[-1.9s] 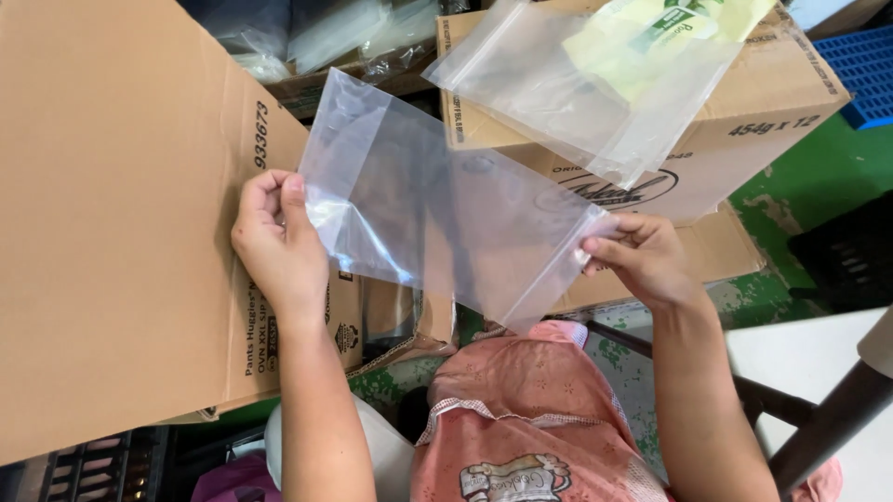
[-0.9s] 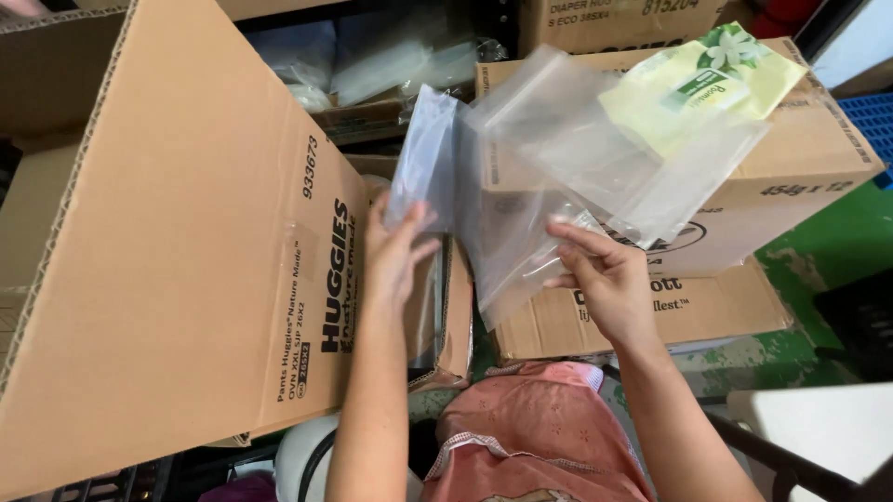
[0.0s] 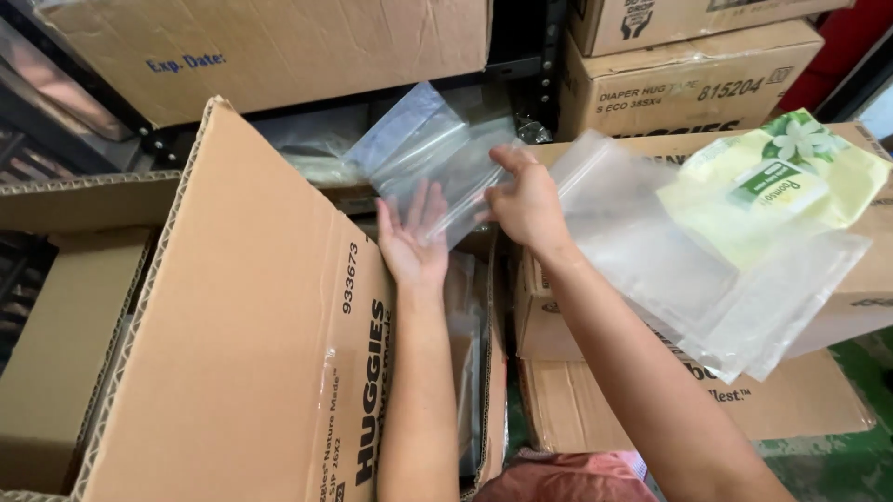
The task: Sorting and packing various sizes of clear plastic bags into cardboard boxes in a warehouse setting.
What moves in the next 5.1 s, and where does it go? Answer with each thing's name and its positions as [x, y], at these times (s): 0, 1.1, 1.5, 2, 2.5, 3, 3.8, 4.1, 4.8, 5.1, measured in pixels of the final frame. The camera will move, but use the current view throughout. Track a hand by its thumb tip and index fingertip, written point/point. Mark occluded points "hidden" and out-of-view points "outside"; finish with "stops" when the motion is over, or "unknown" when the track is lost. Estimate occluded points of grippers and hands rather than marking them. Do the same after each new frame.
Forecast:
clear zip bag: [435, 165] [438, 165] [456, 168] [438, 143] stops
clear zip pouch: [677, 258] [677, 258] [677, 258] [677, 258] [677, 258] [623, 356] [564, 389] [561, 390] [610, 383] [616, 355]
clear zip pouch: [705, 258] [705, 258] [705, 258] [705, 258] [705, 258] [668, 295] [584, 369] [578, 370] [611, 368] [618, 341]
left hand: [380, 197]/[394, 191] [439, 236]/[405, 222] [428, 225]/[393, 199] [542, 192]/[525, 164] [754, 360]/[773, 347] [526, 304]/[462, 280] [485, 373]/[482, 365] [513, 376]/[500, 367] [584, 357]/[587, 356] [548, 347]/[547, 350]
right hand: [489, 187]/[495, 143] [491, 259]/[475, 240] [497, 260]/[481, 250] [535, 284]/[519, 274] [889, 364]/outside [744, 414]/[753, 395] [665, 349]/[708, 335] [655, 341]/[677, 333] [642, 339]/[657, 327] [684, 362]/[705, 346]

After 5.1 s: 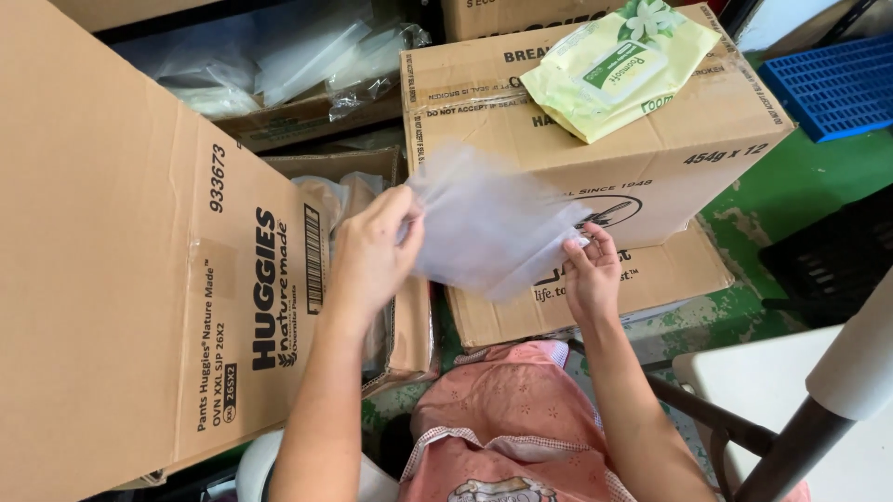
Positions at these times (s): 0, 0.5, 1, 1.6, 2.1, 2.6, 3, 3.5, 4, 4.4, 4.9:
clear zip pouch: [491, 230] [468, 210] [456, 205] [432, 130] [429, 166] [438, 176] [451, 167] [453, 200] [409, 210] [403, 243] [397, 205]
clear zip pouch: [495, 220] [472, 205] [464, 202] [540, 82] [531, 81] [529, 80] [483, 98] stops
left hand: [419, 223]/[417, 224] [369, 195]/[362, 195] [355, 190]/[334, 191] [364, 151]/[356, 141] [329, 211]/[321, 201] [336, 224]/[327, 212] [342, 228]/[332, 214] [353, 237]/[315, 217] [444, 225]/[452, 208] [438, 229]/[445, 240] [580, 313]/[545, 298]
right hand: [568, 242]/[585, 226] [522, 248]/[531, 234] [532, 240]/[536, 235] [631, 95]/[628, 103] [650, 92]/[640, 88] [643, 67]/[646, 63] [571, 147]/[567, 143] [550, 194]/[574, 195] [492, 221]/[518, 223] [500, 218]/[509, 205] [512, 209]/[513, 206]

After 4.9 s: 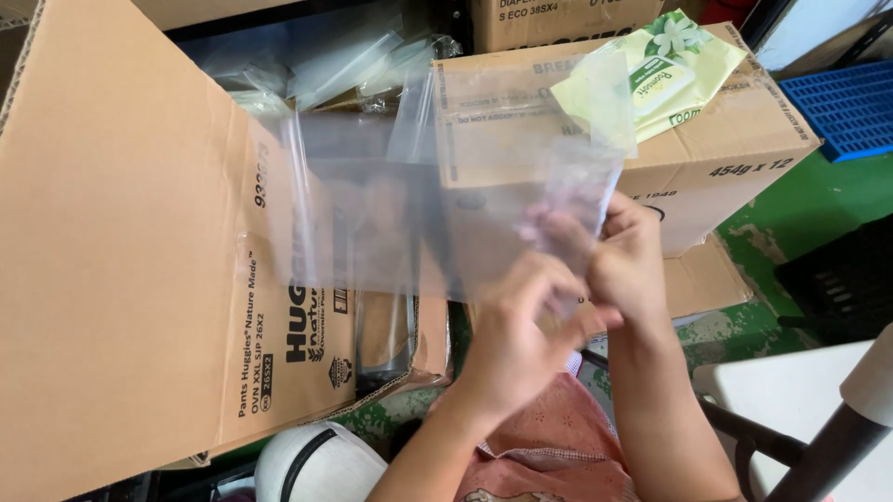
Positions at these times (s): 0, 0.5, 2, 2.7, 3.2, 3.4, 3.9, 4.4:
clear zip pouch: [440, 209] [399, 172] [545, 74] [507, 103] [402, 83] [362, 48] [355, 60] [355, 60]
clear zip pouch: [513, 109] [513, 109] [513, 109] [511, 108] [407, 87] [364, 52] [357, 65] [357, 65]
left hand: [615, 318]/[579, 303] [493, 270]/[492, 253] [521, 165]/[510, 153] [418, 141]/[398, 133] [327, 128]/[332, 134] [327, 130]/[330, 129] [389, 147]/[395, 132] [388, 180]/[403, 151]
right hand: [545, 217]/[545, 215] [534, 238]/[546, 213] [620, 168]/[636, 121] [586, 107]/[624, 50] [459, 92]/[463, 73] [395, 47]/[425, 43] [415, 128]/[405, 115] [411, 159]/[401, 111]

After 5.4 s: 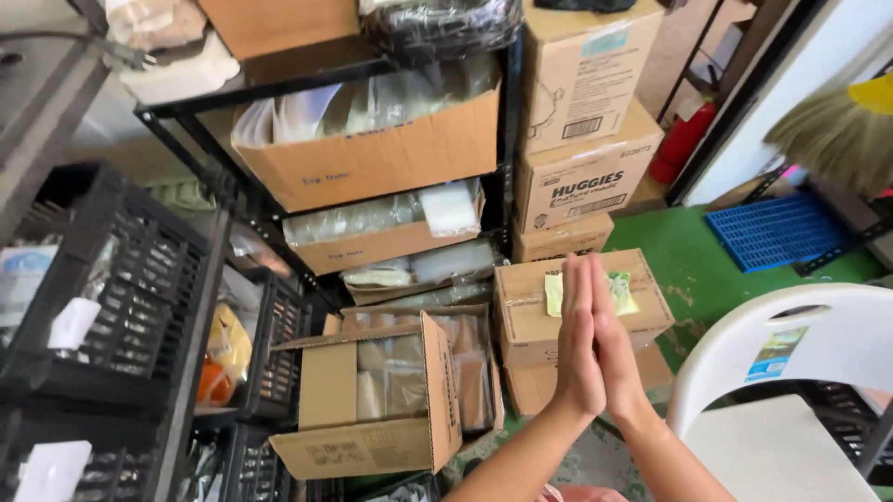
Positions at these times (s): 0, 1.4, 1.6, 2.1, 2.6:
left hand: [566, 304]/[533, 252] [634, 281]/[628, 263] [731, 321]/[734, 303] outside outside
right hand: [594, 319]/[597, 265] [648, 257]/[652, 224] [770, 291]/[782, 270] outside outside

